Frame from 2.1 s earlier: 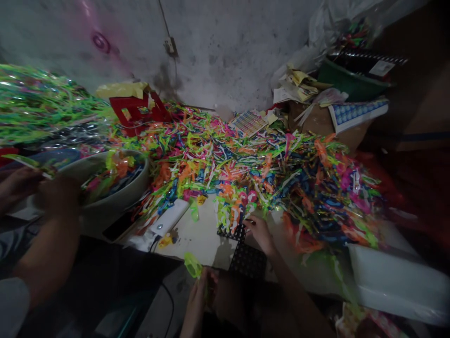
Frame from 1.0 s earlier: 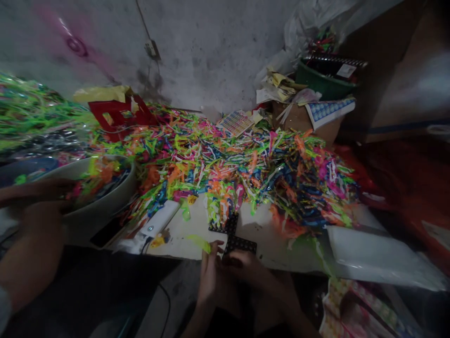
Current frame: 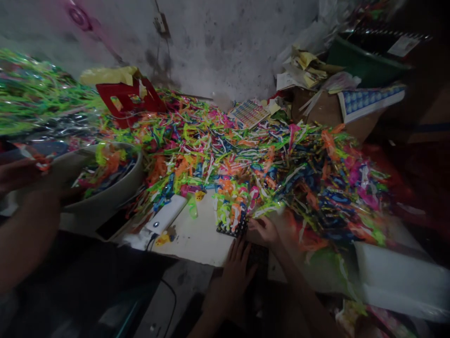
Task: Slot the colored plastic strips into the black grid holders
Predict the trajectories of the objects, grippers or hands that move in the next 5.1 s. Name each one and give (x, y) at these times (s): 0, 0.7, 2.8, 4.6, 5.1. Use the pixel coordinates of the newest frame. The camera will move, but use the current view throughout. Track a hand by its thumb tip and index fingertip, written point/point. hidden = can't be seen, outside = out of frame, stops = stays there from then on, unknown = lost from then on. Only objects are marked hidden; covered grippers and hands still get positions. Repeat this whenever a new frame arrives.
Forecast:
black grid holder: (243, 244) (244, 245) (211, 241) stops
lime green wavy strip: (262, 211) (253, 204) hidden hidden hidden
left hand: (253, 264)/(250, 244) (253, 262)/(250, 243) (226, 244)/(231, 231) (220, 247)/(231, 238) (214, 243)/(223, 233)
right hand: (252, 219)/(251, 221) (244, 215)/(249, 216) (248, 189)/(242, 182) unknown

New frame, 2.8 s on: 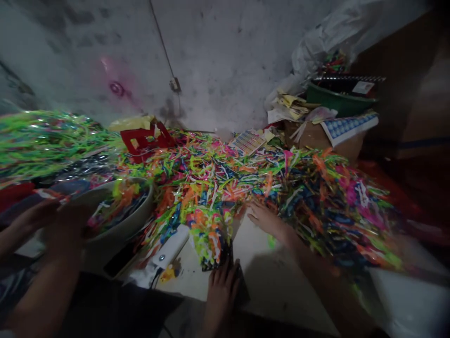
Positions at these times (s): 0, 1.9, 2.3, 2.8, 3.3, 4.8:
left hand: (232, 278)/(237, 262) (226, 281)/(237, 270) (220, 277)/(229, 265) (217, 275)/(226, 260) (217, 274)/(224, 262) (215, 275)/(226, 264)

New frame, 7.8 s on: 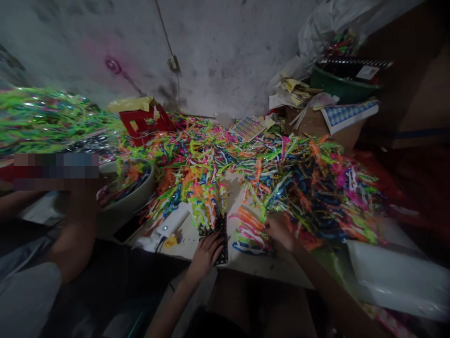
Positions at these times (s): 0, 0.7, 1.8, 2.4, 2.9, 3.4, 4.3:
orange wavy strip: (250, 217) (250, 219) (223, 206) (217, 209) (219, 207) hidden hidden
orange and white wavy strip: (247, 223) (247, 223) (247, 223) (247, 223) (247, 223) (243, 214) (236, 201)
right hand: (266, 228)/(264, 228) (260, 232)/(262, 232) (215, 218)/(216, 217) (218, 218)/(217, 217) unknown

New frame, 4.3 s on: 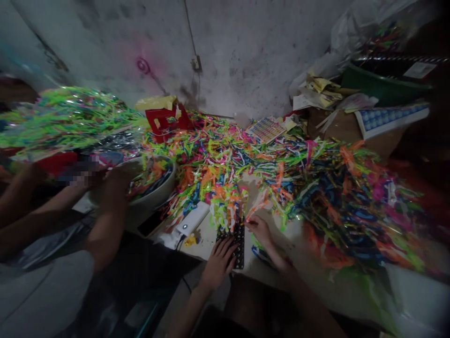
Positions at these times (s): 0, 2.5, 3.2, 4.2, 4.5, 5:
orange and white wavy strip: (256, 206) (241, 206) hidden hidden hidden hidden
pink and white wavy strip: hidden (263, 227) (243, 217) (240, 216) stops
right hand: (244, 222)/(246, 223) (275, 242)/(274, 244) (240, 228)/(241, 228) (237, 225)/(236, 225) stops

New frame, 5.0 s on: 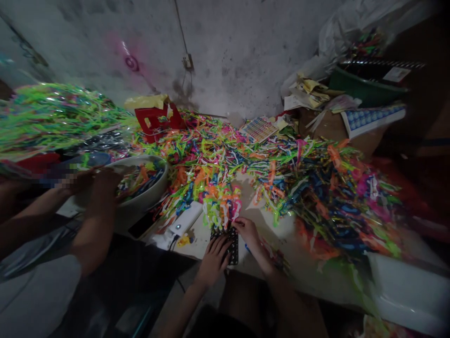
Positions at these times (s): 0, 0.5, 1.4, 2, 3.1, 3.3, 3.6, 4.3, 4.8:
lime and white wavy strip: hidden hidden (273, 218) (244, 210) (238, 215) (235, 216) (233, 217) (236, 214) (236, 214)
right hand: (232, 223)/(231, 222) (230, 223)/(230, 226) (275, 241)/(276, 240) (238, 221)/(240, 224) (233, 226)/(236, 225) stops

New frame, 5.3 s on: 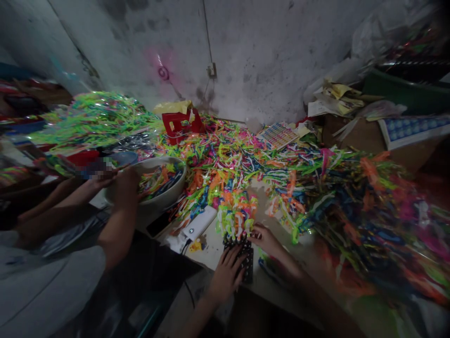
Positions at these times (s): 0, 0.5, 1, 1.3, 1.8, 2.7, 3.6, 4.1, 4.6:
pink wavy strip: hidden hidden hidden hidden hidden (278, 241) (252, 224) (247, 225) (249, 220)
lime and white wavy strip: (248, 226) (251, 223) (255, 220) (255, 220) (254, 218) (252, 215) hidden hidden hidden

